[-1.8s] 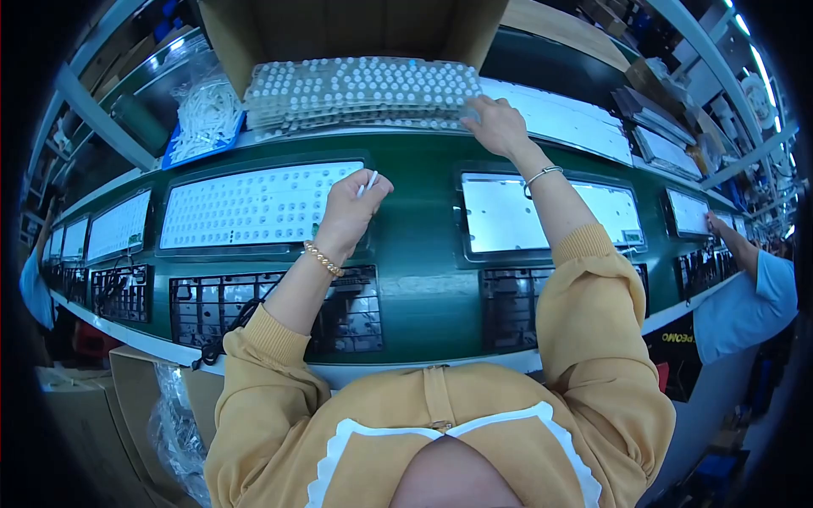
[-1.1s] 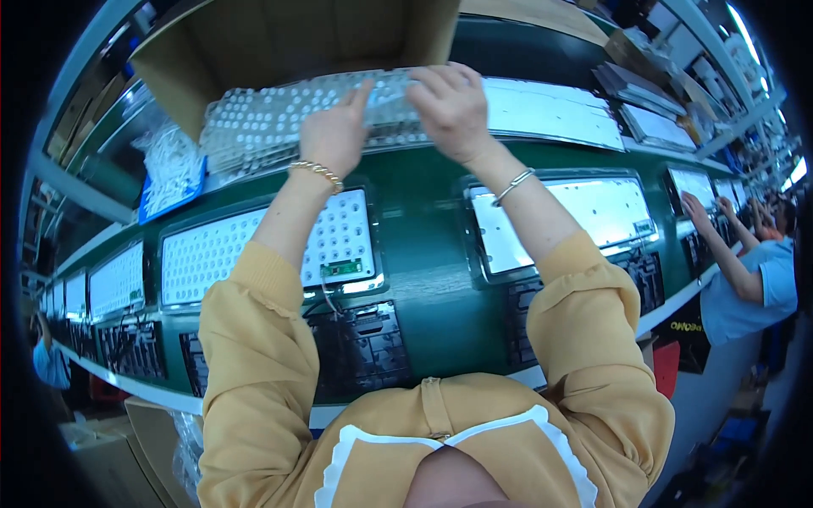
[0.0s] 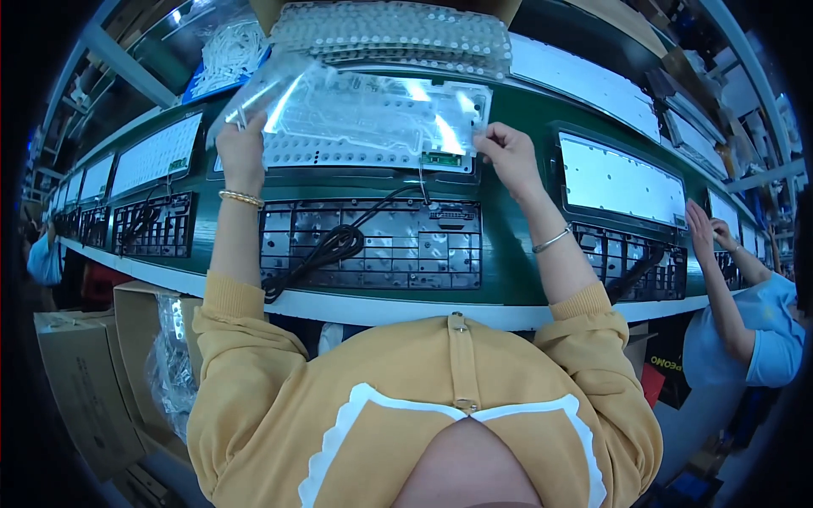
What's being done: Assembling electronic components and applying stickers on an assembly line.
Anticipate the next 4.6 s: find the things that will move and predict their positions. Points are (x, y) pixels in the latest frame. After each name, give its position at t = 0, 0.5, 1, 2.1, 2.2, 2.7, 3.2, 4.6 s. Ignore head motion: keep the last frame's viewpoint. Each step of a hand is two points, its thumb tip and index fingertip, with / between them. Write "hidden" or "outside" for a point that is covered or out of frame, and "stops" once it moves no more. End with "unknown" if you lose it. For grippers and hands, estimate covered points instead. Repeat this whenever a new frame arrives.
translucent keyboard membrane sheet: (356, 112) (345, 130) (355, 128) stops
white metal backing plate: hidden hidden hidden hidden hidden hidden (523, 59) (480, 36)
bunch of small white strips: hidden (258, 155) (419, 200) hidden hidden hidden hidden (257, 197)
left hand: (261, 119)/(260, 118) (271, 147)/(262, 152) (412, 197)/(434, 161) (443, 165)/(449, 155) (446, 167)/(452, 155) (329, 128)/(328, 109) (290, 160)/(293, 139) (262, 195)/(273, 188)
right hand: (475, 143)/(475, 143) (454, 158)/(457, 140) (430, 215)/(432, 199) (485, 158)/(493, 161) (487, 159)/(495, 161) (517, 158)/(520, 156) (489, 99)/(501, 106) (443, 5)/(470, 15)

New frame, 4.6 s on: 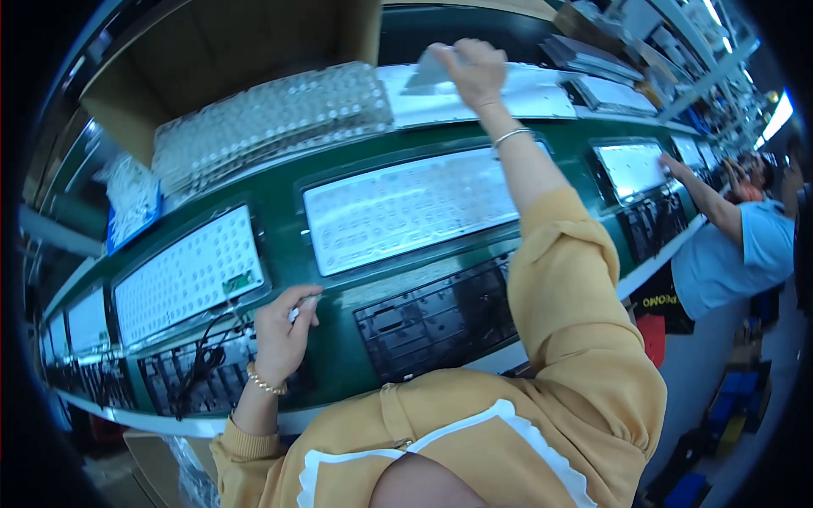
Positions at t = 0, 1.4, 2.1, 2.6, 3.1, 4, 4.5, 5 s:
translucent keyboard membrane sheet: (269, 117) (269, 117) (269, 117) (269, 117) (269, 117) (221, 136) (222, 175) (273, 221)
white metal backing plate: (464, 74) (433, 286) (351, 302) (383, 297) (360, 339) (302, 347) stops
bunch of small white strips: (300, 309) (339, 322) (296, 318) (310, 311) (332, 342) (206, 276) (173, 253) (183, 261)
left hand: (305, 304)/(314, 292) (338, 299)/(342, 295) (369, 317)/(384, 288) (387, 311)/(402, 287) (320, 339)/(316, 330) (271, 245)/(277, 230) (137, 220)/(143, 219) (210, 275)/(203, 270)
right hand: (431, 49)/(452, 54) (384, 282)/(382, 287) (429, 268)/(434, 269) (442, 281)/(451, 277) (379, 206)/(385, 194) (313, 104)/(322, 101) (351, 153)/(354, 152) (404, 187)/(409, 174)

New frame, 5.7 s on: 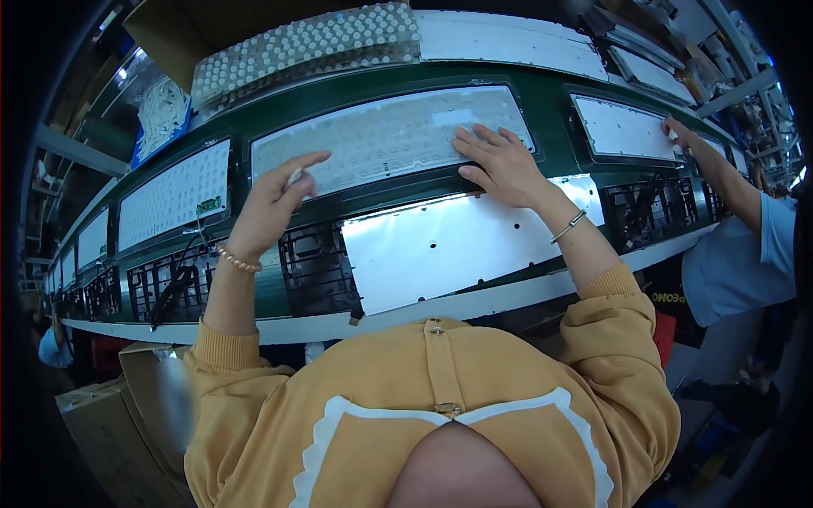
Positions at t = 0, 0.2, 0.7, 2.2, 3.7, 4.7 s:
white metal backing plate: (470, 241) (470, 241) (470, 241) (470, 241) (397, 234) (397, 180)
bunch of small white strips: (297, 179) (430, 126) (503, 100) hidden (300, 226) (345, 164)
left hand: (305, 185)/(323, 161) (441, 132)/(460, 98) (522, 111)/(526, 107) (496, 153)/(511, 148) (313, 251)/(330, 241) (330, 170)/(342, 163)
right hand: (462, 169)/(458, 144) (465, 122)/(461, 113) (514, 101)/(512, 100) (539, 142)/(540, 142) (347, 238)/(350, 243) (348, 272)/(367, 280)

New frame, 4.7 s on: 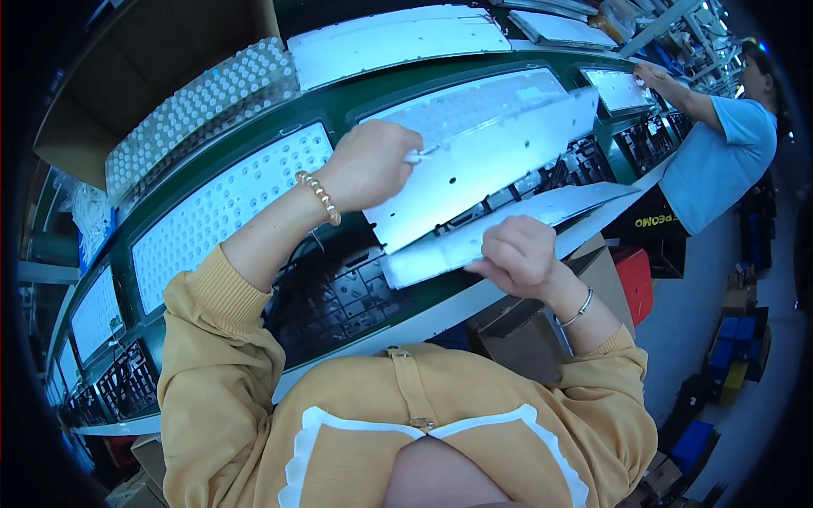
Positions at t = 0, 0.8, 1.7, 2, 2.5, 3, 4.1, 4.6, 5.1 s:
translucent keyboard membrane sheet: (201, 108) (201, 108) (201, 130) (185, 133) (273, 108) (259, 175) (280, 183) (277, 187) (232, 218)
white metal backing plate: (483, 159) (516, 138) stops
white metal backing plate: (502, 235) (371, 304) (298, 339) stops
bunch of small white strips: (417, 156) (263, 280) hidden hidden hidden (176, 235) (226, 257) (235, 268) (346, 152)
left hand: (406, 163)/(408, 157) (272, 309)/(288, 284) (203, 144)/(207, 110) (165, 131)/(164, 116) (109, 93)/(105, 78) (187, 231)/(187, 228) (234, 254)/(224, 249) (244, 272)/(243, 271) (358, 162)/(358, 162)
right hand: (467, 252)/(487, 253) (306, 278)/(296, 267) (280, 84)/(288, 70) (408, 115)/(420, 94) (418, 151)/(427, 149) (369, 127)/(391, 115) (397, 129)/(397, 97) (399, 167)/(402, 137) (354, 165)/(358, 151)

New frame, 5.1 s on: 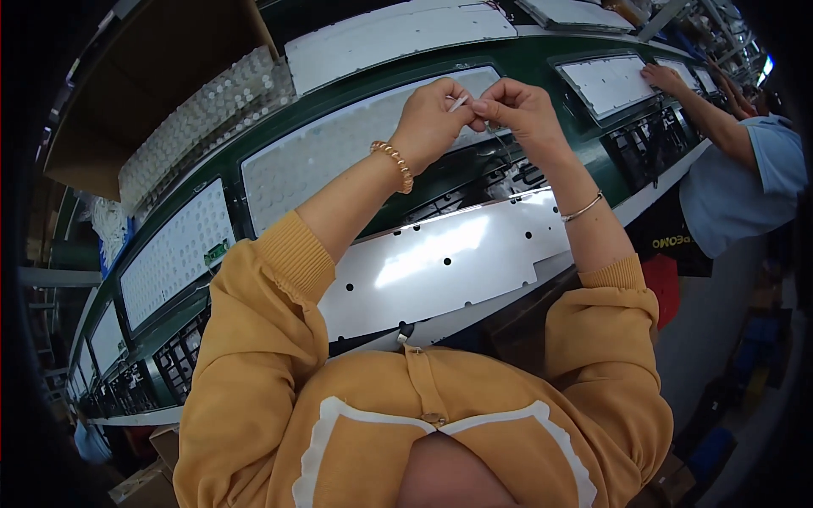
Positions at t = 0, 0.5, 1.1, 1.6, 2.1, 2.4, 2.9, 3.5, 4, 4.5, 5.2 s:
translucent keyboard membrane sheet: (203, 121) (203, 121) (203, 121) (203, 121) (203, 121) (203, 121) (149, 204) (147, 277) (187, 259) (189, 261) (187, 267)
white metal backing plate: (438, 264) (438, 264) (438, 264) (420, 307) (368, 157) (323, 192) stops
bunch of small white strips: (462, 102) hidden hidden hidden hidden hidden hidden hidden (181, 295) (200, 263) hidden
left hand: (474, 110)/(474, 110) (487, 129)/(484, 130) (471, 142)/(478, 136) (306, 229)/(315, 199) (335, 220)/(342, 202) (329, 255)/(347, 246) (201, 202)/(209, 193) (159, 280)/(158, 266) (183, 288)/(185, 289) (207, 270)/(214, 257) (310, 210)/(315, 200)
right hand: (474, 111)/(473, 101) (518, 114)/(519, 113) (542, 117)/(549, 108) (438, 254)/(447, 244) (437, 71)/(461, 89) (385, 91)/(406, 91) (242, 95)/(255, 77) (312, 165)/(310, 154) (312, 208)/(309, 177) (262, 258)/(254, 232) (340, 190)/(338, 189)

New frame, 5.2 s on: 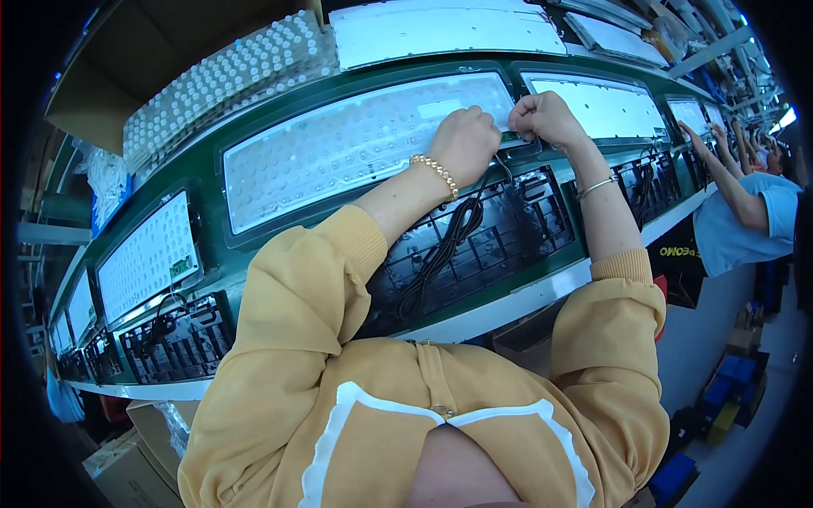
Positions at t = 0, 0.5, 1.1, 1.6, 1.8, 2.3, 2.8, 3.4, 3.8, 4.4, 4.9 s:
translucent keyboard membrane sheet: (226, 83) (226, 83) (226, 83) (226, 83) (226, 83) (226, 83) (226, 83) (226, 83) (226, 83) (120, 167) (86, 189)
white metal backing plate: (447, 28) (447, 28) (447, 28) (447, 28) (447, 28) (434, 38) (426, 37) outside outside (475, 140) (475, 140)
left hand: (491, 137)/(496, 129) (480, 154)/(487, 141) (313, 196)/(321, 163) (310, 226)/(319, 195) (310, 242)/(317, 212) (321, 235)/(328, 216) (306, 114)/(318, 102) (342, 70)/(340, 54) (340, 92)/(341, 78) (209, 127)/(210, 111) (122, 92)/(125, 84)
right hand: (513, 128)/(512, 126) (530, 130)/(531, 130) (385, 67)/(390, 49) (368, 79)/(367, 58) (354, 80)/(363, 62) (341, 81)/(359, 73) (348, 57)/(356, 54) outside unknown

